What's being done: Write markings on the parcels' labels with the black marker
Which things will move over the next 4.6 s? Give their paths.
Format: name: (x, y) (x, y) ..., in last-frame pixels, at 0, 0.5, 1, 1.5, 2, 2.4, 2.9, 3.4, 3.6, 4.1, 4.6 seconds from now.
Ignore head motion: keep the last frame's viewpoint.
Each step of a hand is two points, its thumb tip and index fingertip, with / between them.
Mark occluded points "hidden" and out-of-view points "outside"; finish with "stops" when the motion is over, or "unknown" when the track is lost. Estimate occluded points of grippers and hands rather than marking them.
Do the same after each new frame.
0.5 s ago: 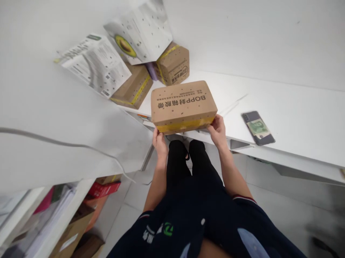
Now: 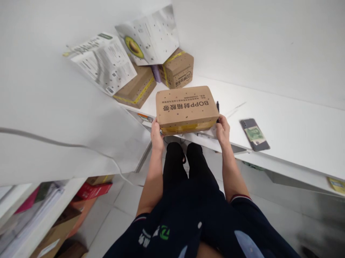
black marker: (218, 108) (218, 108) (218, 108) (218, 108) (218, 108) (218, 108) (218, 108) (218, 108) (218, 108) (230, 106) (245, 105)
left hand: (155, 122)/(158, 117) (160, 131)/(161, 123) (161, 134)/(159, 123) (163, 134)/(159, 121) (162, 133)/(160, 125) (152, 125)/(154, 121) (163, 134)/(155, 129) (166, 137)/(161, 133) (168, 136)/(162, 129) (169, 133)/(154, 122) (177, 129)/(168, 121)

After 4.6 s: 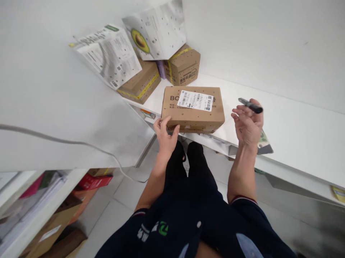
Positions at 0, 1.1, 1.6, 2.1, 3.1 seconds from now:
black marker: (251, 105) (203, 99) (202, 100) (249, 97) hidden
smartphone with banknote in clear case: (263, 141) (263, 141) (263, 141) (263, 141) (256, 135)
left hand: (178, 126)/(170, 118) (183, 122)/(177, 116) stops
right hand: (240, 113)/(250, 103) (189, 101)/(189, 105) (188, 101)/(189, 106) (243, 89)/(231, 97) (242, 132)/(258, 125)

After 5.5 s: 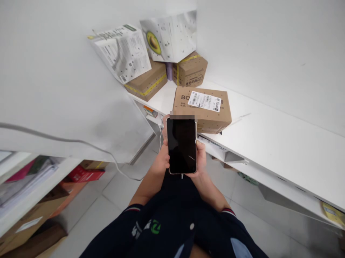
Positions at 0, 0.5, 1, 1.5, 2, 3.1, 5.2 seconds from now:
brown BOPP cardboard box with white shipping label: (202, 109) (202, 109) (202, 109) (202, 109) (202, 109) (266, 92) (291, 109)
white Super Meal box with avocado picture: (170, 37) (170, 37) (170, 37) (170, 37) (170, 37) (170, 37) (190, 69)
black marker: hidden hidden hidden hidden hidden (222, 125) (222, 117)
smartphone with banknote in clear case: (182, 145) (183, 145) (201, 142) (266, 150) (267, 151) (276, 152) (276, 152)
right hand: (194, 139)/(173, 140) (195, 140)/(174, 138) (212, 140)/(189, 137) (255, 150)/(275, 145) (259, 149)/(272, 147) (268, 122)/(301, 110) (219, 126)/(223, 119)

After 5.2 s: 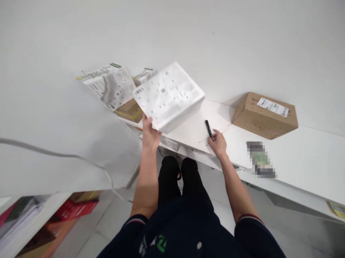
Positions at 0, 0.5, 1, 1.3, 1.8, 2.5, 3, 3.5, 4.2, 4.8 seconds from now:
white Super Meal box with avocado picture: (169, 97) (181, 126) (177, 135) (178, 129) (199, 119) (194, 128) (185, 136) (192, 131) (189, 136) (187, 131)
black marker: (209, 130) (212, 129) (210, 139) (216, 140) (198, 151) (228, 157) (220, 167) (218, 164) (220, 159) (219, 167)
left hand: (151, 114)/(154, 109) (160, 133)/(163, 130) (156, 154)/(157, 143) (157, 152)/(158, 144) (170, 137)/(171, 134) (180, 139)/(177, 126) (173, 157)/(166, 141) (182, 158)/(172, 148) (167, 152)/(173, 149) (177, 162)/(172, 148)
right hand: (210, 137)/(213, 130) (213, 137)/(214, 130) (206, 146)/(208, 142) (208, 148)/(212, 139) (203, 156)/(203, 139) (215, 158)/(217, 156) (203, 164)/(207, 148) (202, 160)/(204, 149) (212, 156)/(203, 154) (204, 166)/(204, 151)

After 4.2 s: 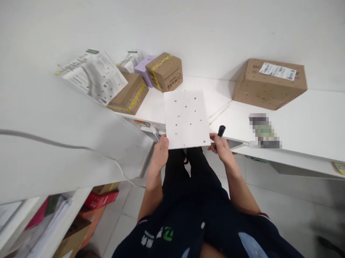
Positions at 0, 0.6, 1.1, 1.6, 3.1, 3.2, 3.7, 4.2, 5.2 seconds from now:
white Super Meal box with avocado picture: (187, 119) (183, 113) (189, 111) (191, 109) (189, 103) stops
black marker: (219, 135) (220, 142) (218, 136) (223, 131) (213, 87) (213, 87) (213, 87) (237, 89) hidden
left hand: (166, 137)/(172, 135) (178, 146)/(171, 133) (174, 136)/(174, 126) (181, 126)/(177, 115) (193, 120)/(191, 112) (193, 120)/(192, 112) (193, 120)/(191, 112) (194, 120)/(191, 111) (192, 118)/(191, 109)
right hand: (213, 136)/(203, 135) (206, 146)/(204, 132) (205, 140)/(204, 130) (209, 133)/(207, 127) (184, 92)/(191, 96) (184, 92)/(191, 95) (184, 92)/(191, 97) (215, 73)/(213, 77) unknown

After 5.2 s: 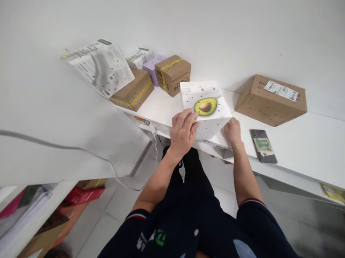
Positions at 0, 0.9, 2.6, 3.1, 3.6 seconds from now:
smartphone with banknote in clear case: (263, 145) (250, 148) (180, 158) (178, 159) (217, 157)
left hand: (198, 124)/(198, 114) (198, 123)/(197, 113) (175, 168)/(174, 153) unknown

